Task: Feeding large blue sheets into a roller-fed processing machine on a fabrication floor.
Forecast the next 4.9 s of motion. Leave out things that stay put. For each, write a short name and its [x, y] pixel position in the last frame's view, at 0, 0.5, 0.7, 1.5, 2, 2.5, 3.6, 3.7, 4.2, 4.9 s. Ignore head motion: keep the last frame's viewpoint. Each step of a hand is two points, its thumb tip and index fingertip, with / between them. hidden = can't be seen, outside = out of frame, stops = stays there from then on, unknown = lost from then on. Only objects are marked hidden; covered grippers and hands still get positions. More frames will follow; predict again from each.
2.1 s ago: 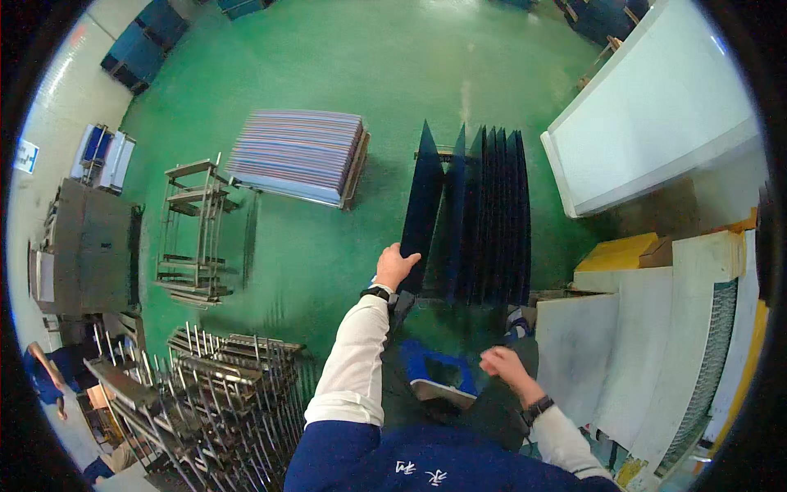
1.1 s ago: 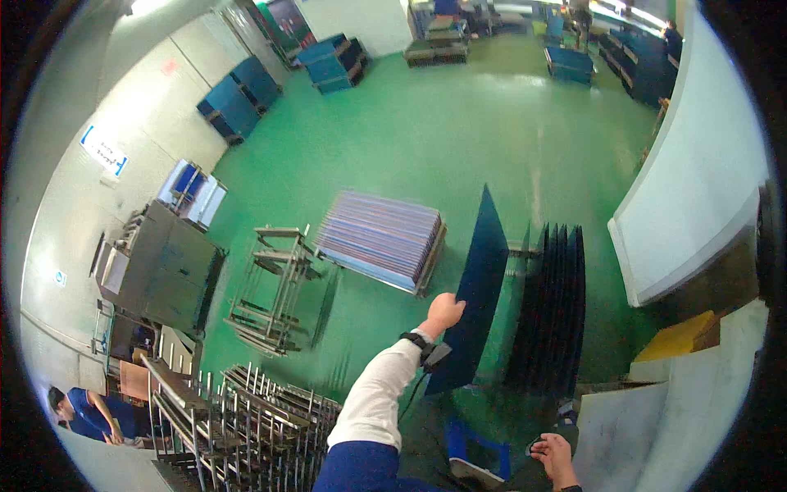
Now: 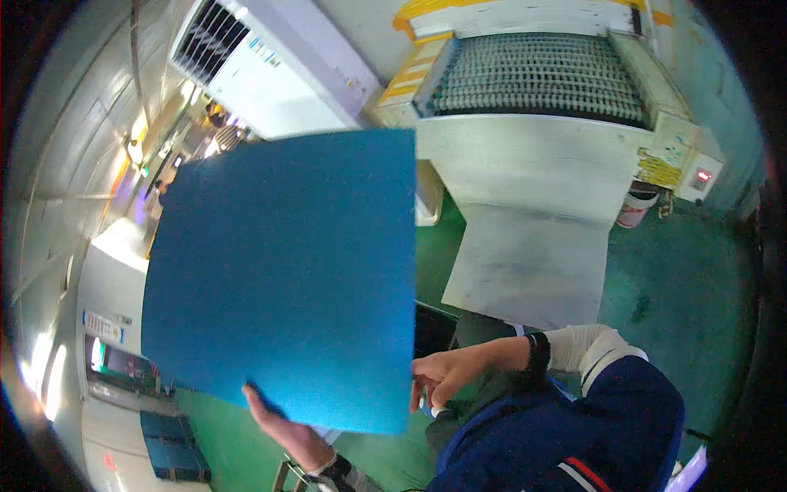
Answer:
large blue sheet: [289, 277] [537, 137] [566, 136] [553, 120] [543, 98] [539, 79] [534, 67] stops
left hand: [244, 389]/[256, 367] [473, 213]/[472, 204] [529, 208]/[523, 193] [495, 183]/[515, 179] [446, 279]/[457, 274] [404, 423]/[407, 421] [416, 423]/[424, 420] [416, 422]/[424, 419] [422, 408]/[429, 408] [441, 424]/[440, 426]
right hand: [432, 403]/[395, 398] [612, 270]/[601, 245] [644, 253]/[638, 237] [642, 211]/[624, 198] [571, 145]/[561, 148] [534, 128]/[534, 121] [542, 112]/[552, 95] [548, 110]/[559, 94] [559, 103]/[569, 89] [561, 122]/[567, 106]

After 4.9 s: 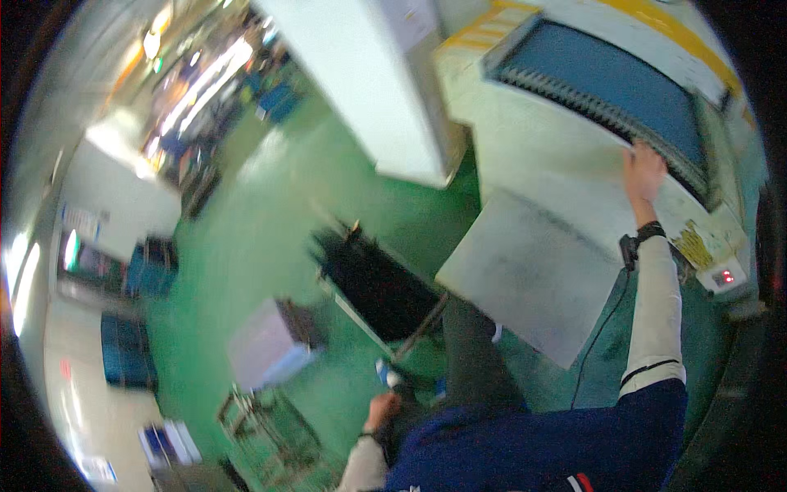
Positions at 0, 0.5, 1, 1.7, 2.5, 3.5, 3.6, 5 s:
large blue sheet: hidden [351, 317] [351, 317] [351, 317] [351, 317] [351, 317] [351, 317] [325, 286]
left hand: [397, 400]/[396, 401] [394, 393]/[397, 390] [403, 395]/[404, 391] [399, 391]/[397, 386] [398, 391]/[395, 387] [390, 399]/[386, 395] [386, 398]/[382, 394] [348, 310]/[344, 316]
right hand: [629, 150]/[640, 138] [625, 146]/[639, 131] [620, 148]/[632, 126] [615, 147]/[628, 125] stops

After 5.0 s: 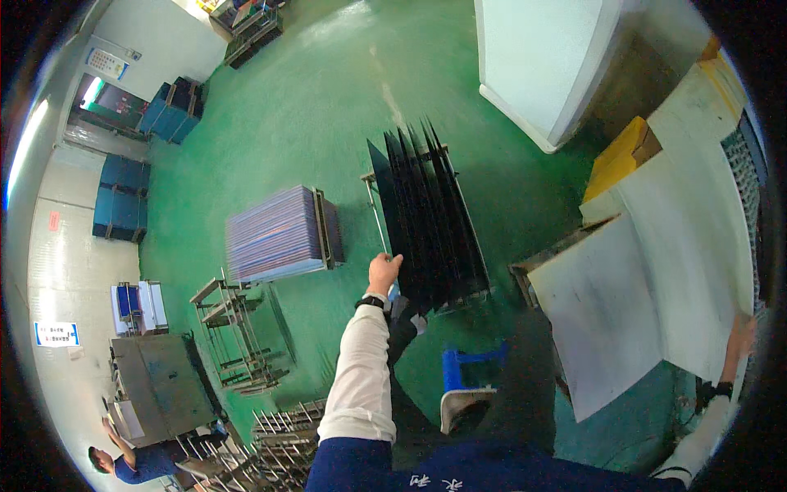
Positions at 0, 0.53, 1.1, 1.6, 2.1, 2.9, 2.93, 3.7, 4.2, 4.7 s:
large blue sheet: [391, 221] [393, 208] [374, 220] [282, 287] [322, 428] [692, 342] [701, 342] hidden [757, 273] [760, 267]
left hand: [402, 256]/[391, 257] [403, 255]/[398, 258] [370, 248]/[365, 252] [252, 296]/[252, 289] [243, 428]/[239, 412] [428, 329]/[443, 308] [429, 323]/[444, 302] [363, 317]/[361, 315] [366, 323]/[358, 319] [371, 328]/[365, 325]

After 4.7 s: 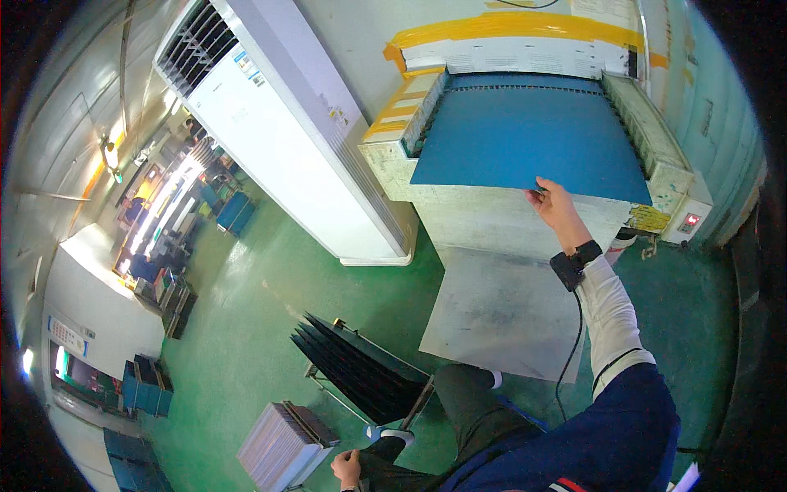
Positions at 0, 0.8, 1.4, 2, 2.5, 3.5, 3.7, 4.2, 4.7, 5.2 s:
large blue sheet: [529, 139] [529, 135] [512, 128] stops
right hand: [539, 177]/[537, 180] [536, 174]/[531, 178] [542, 170]/[536, 177] [461, 344]/[458, 351] [433, 368]/[432, 376] [425, 369]/[426, 361] [423, 374]/[424, 365] [421, 367]/[424, 362] stops

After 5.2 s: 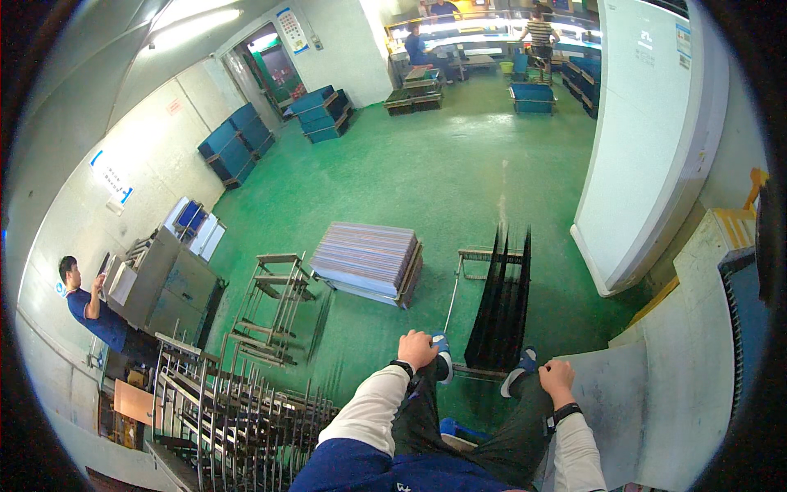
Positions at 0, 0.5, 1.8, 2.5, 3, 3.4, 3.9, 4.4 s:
large blue sheet: [482, 301] [482, 301] [482, 301] [486, 294] [480, 292] [481, 285] [478, 285] [443, 275]
left hand: [438, 347]/[428, 348] [440, 347]/[431, 345] [459, 337]/[452, 333] [479, 320]/[468, 327] [469, 320]/[463, 323] [472, 313]/[469, 314] [466, 301]/[461, 303] [411, 264]/[411, 265]

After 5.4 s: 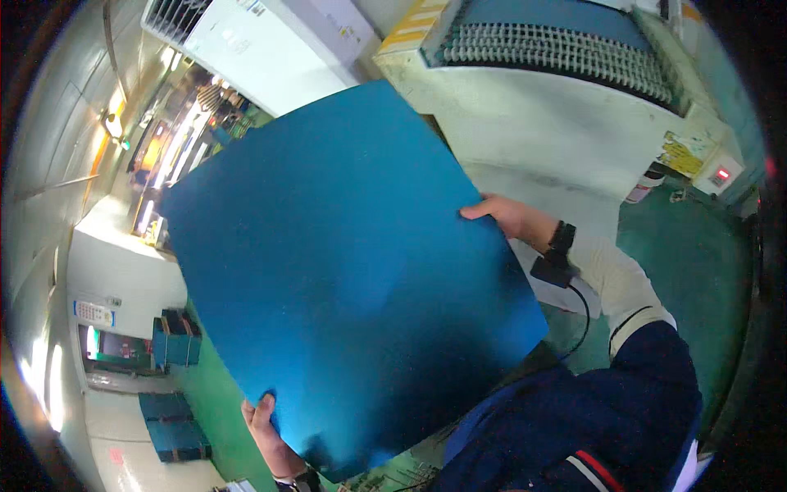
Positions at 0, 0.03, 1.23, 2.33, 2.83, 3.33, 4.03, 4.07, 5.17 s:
large blue sheet: [350, 271] [360, 265] [565, 72] [561, 76] [568, 72] [562, 71] [564, 69] [563, 67] [563, 57]
left hand: [268, 398]/[263, 374] [270, 388]/[267, 364] [368, 382]/[366, 381] [372, 381]/[358, 386] stops
right hand: [463, 209]/[449, 215] [476, 204]/[462, 210] [570, 129]/[569, 130] [557, 121]/[557, 124] [561, 117]/[560, 119] [561, 114]/[558, 116] [561, 110]/[560, 110] [561, 109]/[560, 110] [559, 96]/[560, 99]

